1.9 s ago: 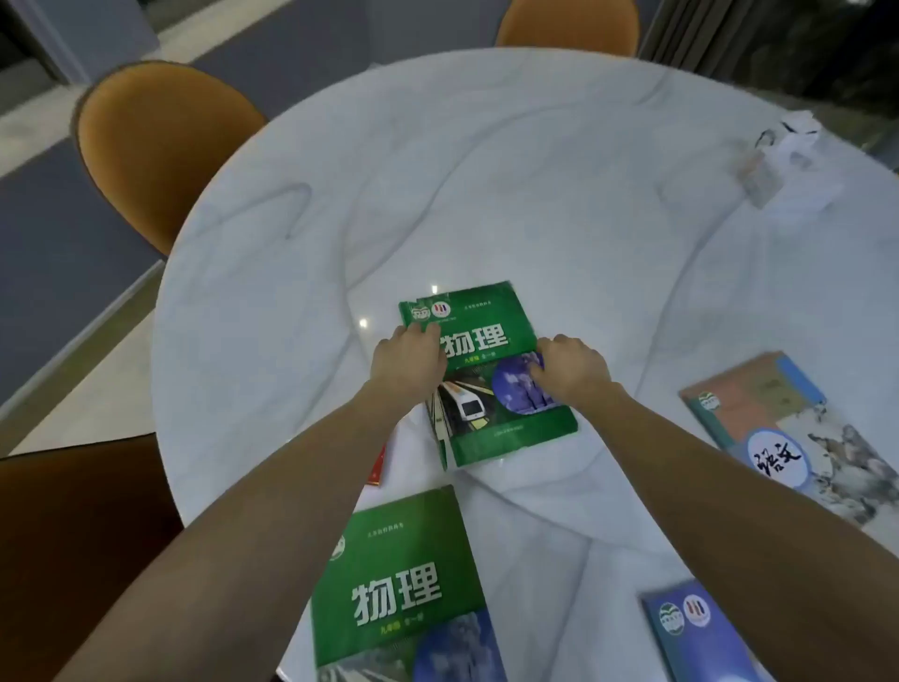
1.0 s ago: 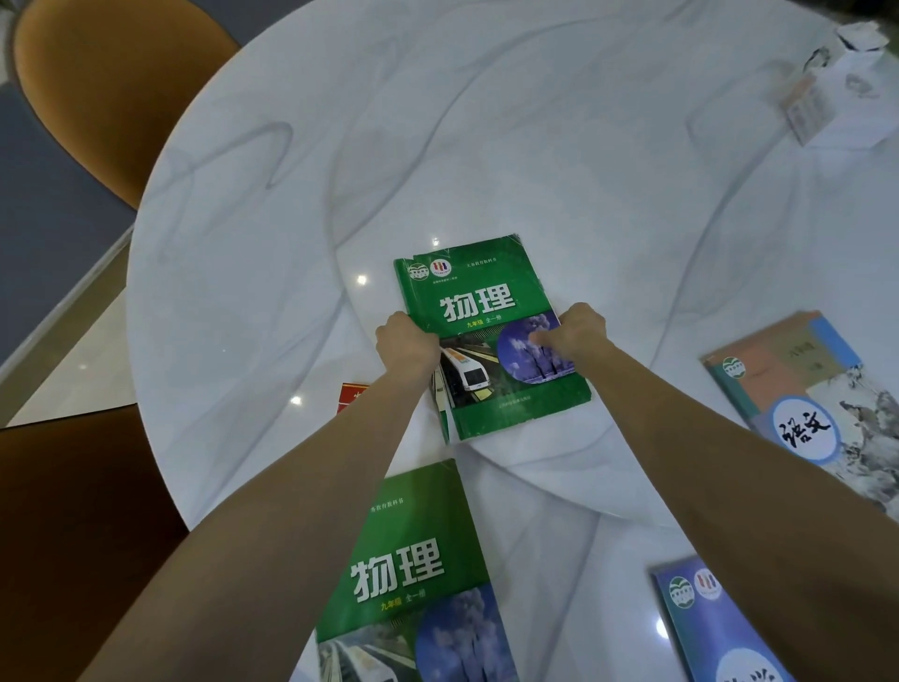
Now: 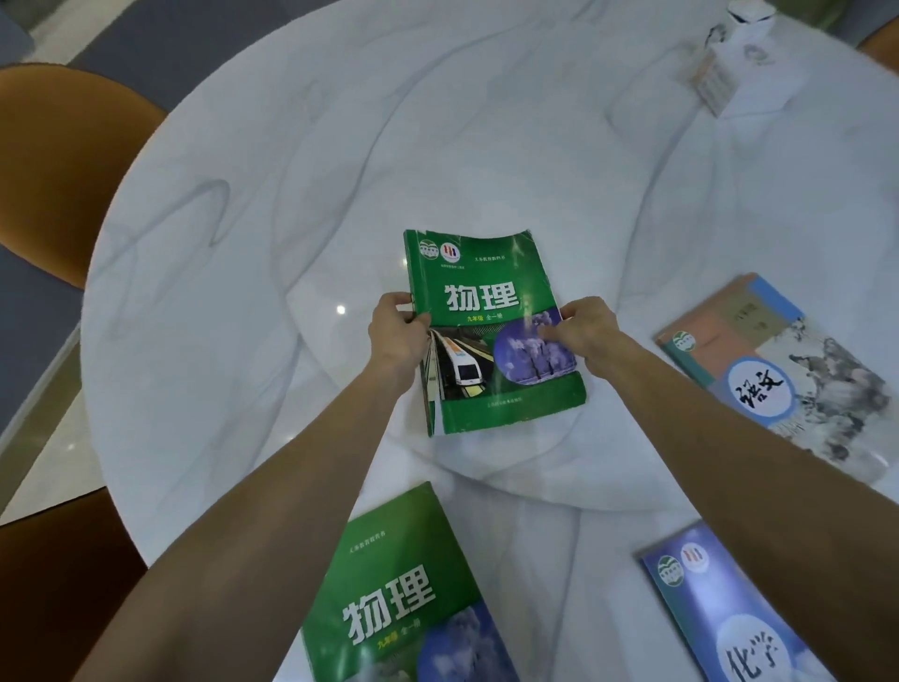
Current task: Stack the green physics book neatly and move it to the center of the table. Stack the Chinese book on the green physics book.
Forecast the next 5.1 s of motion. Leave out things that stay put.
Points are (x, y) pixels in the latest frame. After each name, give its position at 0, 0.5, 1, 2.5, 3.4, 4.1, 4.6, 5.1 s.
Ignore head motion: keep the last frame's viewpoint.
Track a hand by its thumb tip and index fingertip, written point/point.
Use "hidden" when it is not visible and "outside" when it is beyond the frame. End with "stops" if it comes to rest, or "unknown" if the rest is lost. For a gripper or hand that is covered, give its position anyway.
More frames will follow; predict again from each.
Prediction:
green physics book with worn spine: (493, 330) (568, 344) (567, 352) (543, 359) stops
Chinese language textbook: (784, 380) (784, 380) (784, 380) (802, 392) (783, 391) (765, 371) (633, 338) (576, 342)
left hand: (426, 317)/(415, 300) (507, 321)/(499, 302) (504, 331)/(498, 316) (707, 375)/(695, 349) (710, 364)/(685, 368) (681, 330)/(658, 298) (554, 284)/(552, 266) (513, 293)/(522, 286)
right hand: (541, 332)/(550, 332) (612, 357)/(624, 361) (619, 363)/(639, 374) (836, 355)/(836, 336) (800, 352)/(827, 341) (817, 341)/(817, 347) (693, 320)/(687, 321) (636, 329)/(636, 335)

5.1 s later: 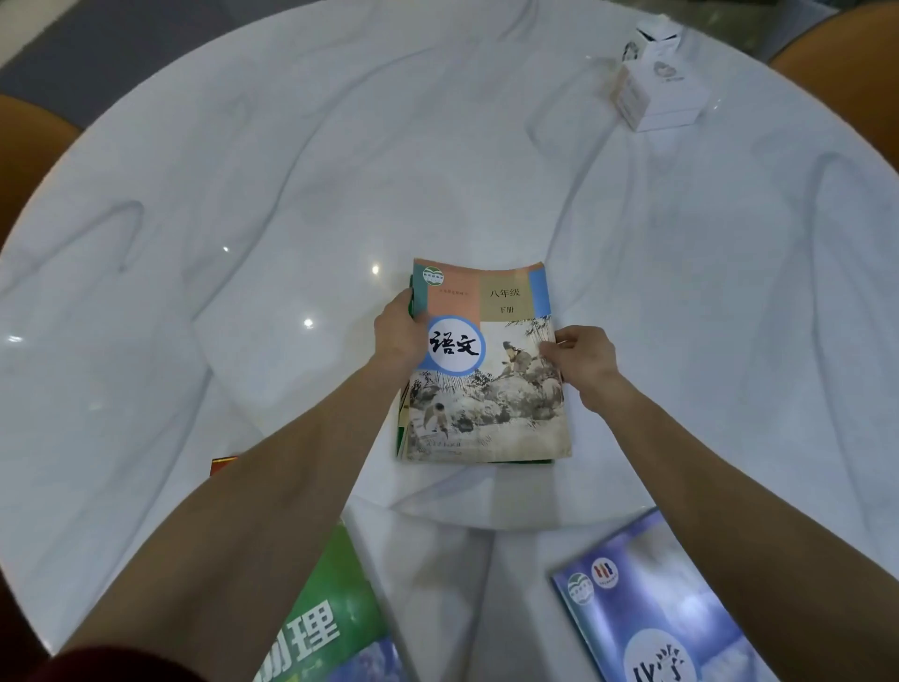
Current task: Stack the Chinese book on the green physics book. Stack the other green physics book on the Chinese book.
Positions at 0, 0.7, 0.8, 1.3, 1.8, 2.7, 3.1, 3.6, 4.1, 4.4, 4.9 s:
green physics book: (330, 637) (330, 637) (330, 637) (330, 637) (330, 637) (343, 638) (341, 635) (335, 650) (313, 621) (344, 558) (435, 431)
left hand: (419, 313)/(428, 305) (409, 326)/(406, 330) (409, 325)/(407, 330) (395, 329)/(389, 337) (371, 389)/(363, 375) (225, 676)/(215, 640) outside/(182, 677) outside (184, 671)/(176, 619) (230, 575)/(221, 525) (359, 406)/(344, 364)
right hand: (543, 344)/(543, 349) (537, 356)/(548, 375) (536, 355)/(549, 374) (543, 347)/(551, 343) (469, 396)/(478, 392) (353, 606)/(368, 571) (359, 639)/(381, 601) (367, 643)/(378, 644) (366, 602)/(376, 592) (410, 548)/(418, 529) (509, 428)/(519, 409)

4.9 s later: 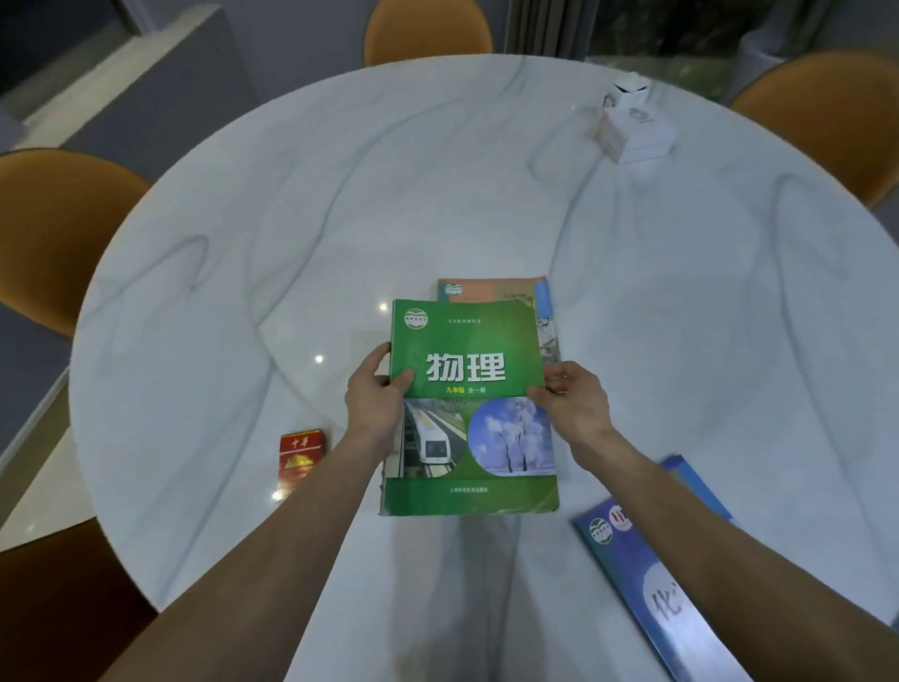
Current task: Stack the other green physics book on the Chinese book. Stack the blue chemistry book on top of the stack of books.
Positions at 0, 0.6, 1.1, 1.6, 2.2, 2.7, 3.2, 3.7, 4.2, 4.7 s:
green physics book: (469, 402) (502, 352) stops
blue chemistry book: (681, 584) (681, 584) (681, 584) (681, 584) (681, 584) (681, 584) (707, 605) (693, 594) (717, 604) (643, 523)
left hand: (410, 374)/(396, 343) (451, 319)/(442, 297) (454, 323)/(441, 326) (453, 325)/(441, 330) (467, 336)/(461, 331) (526, 427)/(521, 411) (604, 564)/(591, 544) (651, 603)/(624, 589) (667, 602)/(656, 546) (582, 510)/(573, 463)
right hand: (533, 387)/(540, 374) (557, 335)/(559, 329) (558, 336)/(556, 337) (556, 337)/(555, 339) (570, 353)/(573, 345) (626, 446)/(630, 427) (726, 547)/(730, 525) (740, 575)/(765, 555) (746, 585)/(771, 587) (705, 526)/(723, 524)

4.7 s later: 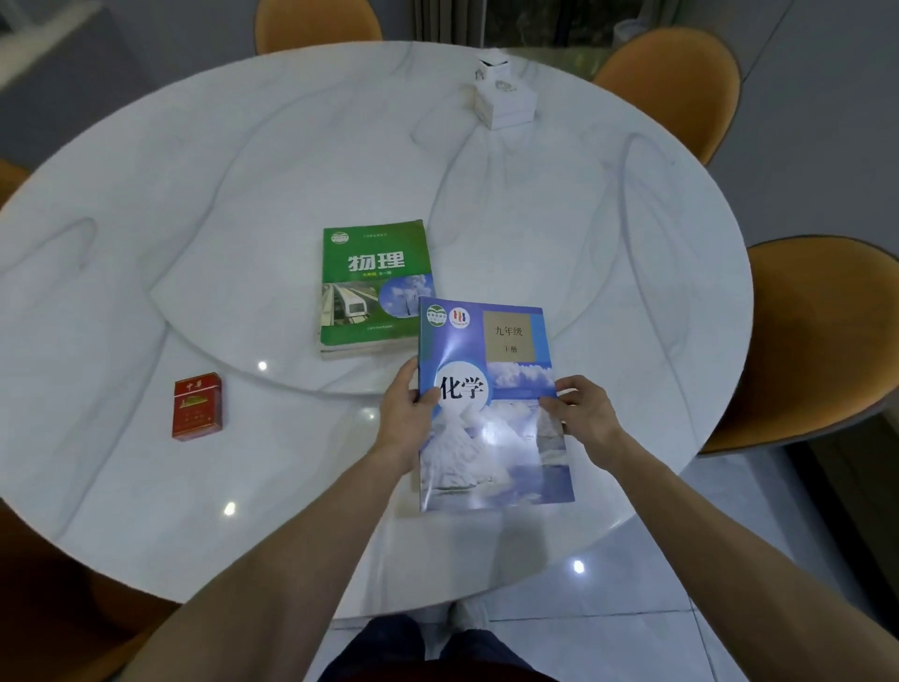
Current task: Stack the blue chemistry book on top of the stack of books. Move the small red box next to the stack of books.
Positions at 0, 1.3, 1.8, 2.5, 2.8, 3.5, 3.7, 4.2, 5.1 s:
blue chemistry book: (490, 401) (395, 297) (392, 293) (389, 288) (386, 286) (377, 281) stops
left hand: (435, 393)/(428, 359) (327, 275)/(327, 270) (330, 273)/(324, 283) (329, 272)/(324, 279) (329, 275)/(325, 282) (293, 284)/(295, 279) (261, 306)/(264, 297) (182, 386)/(179, 363) (208, 424)/(198, 377)
right hand: (538, 395)/(552, 391) (426, 263)/(429, 266) (430, 268)/(432, 275) (429, 267)/(432, 273) (428, 268)/(433, 274) (358, 271)/(369, 265) (315, 291)/(326, 285) (218, 356)/(229, 349) (200, 403)/(206, 389)

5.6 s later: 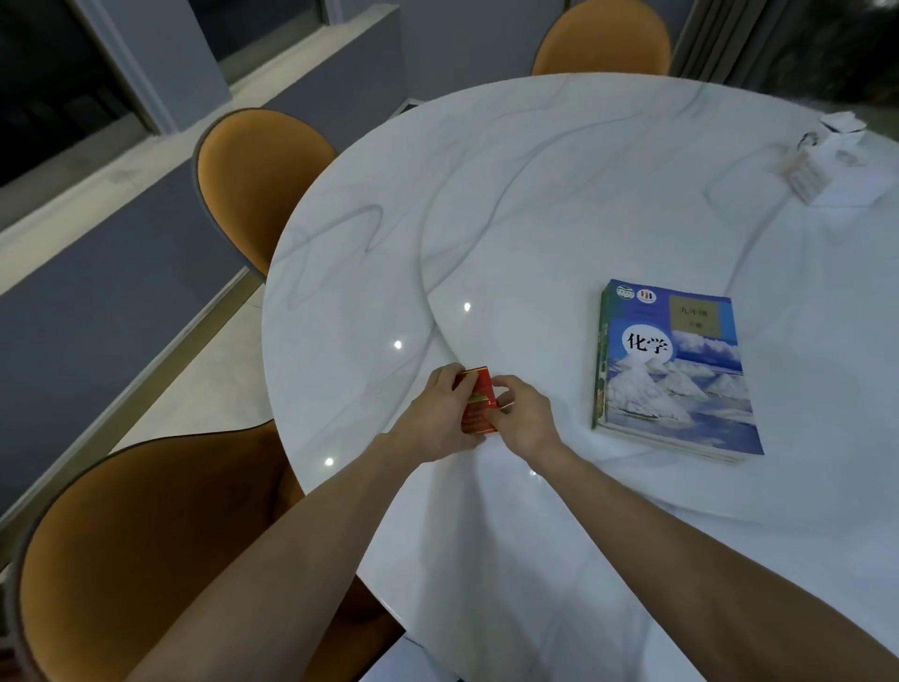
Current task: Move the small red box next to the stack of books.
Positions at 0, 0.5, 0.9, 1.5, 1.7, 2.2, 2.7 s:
small red box: (478, 401) (602, 384) (771, 419) outside outside outside outside
left hand: (486, 433)/(477, 370) (617, 421)/(608, 351) (788, 465)/(784, 389) outside outside outside outside
right hand: (495, 413)/(488, 383) (627, 399)/(622, 367) (811, 440)/(798, 405) outside outside outside outside

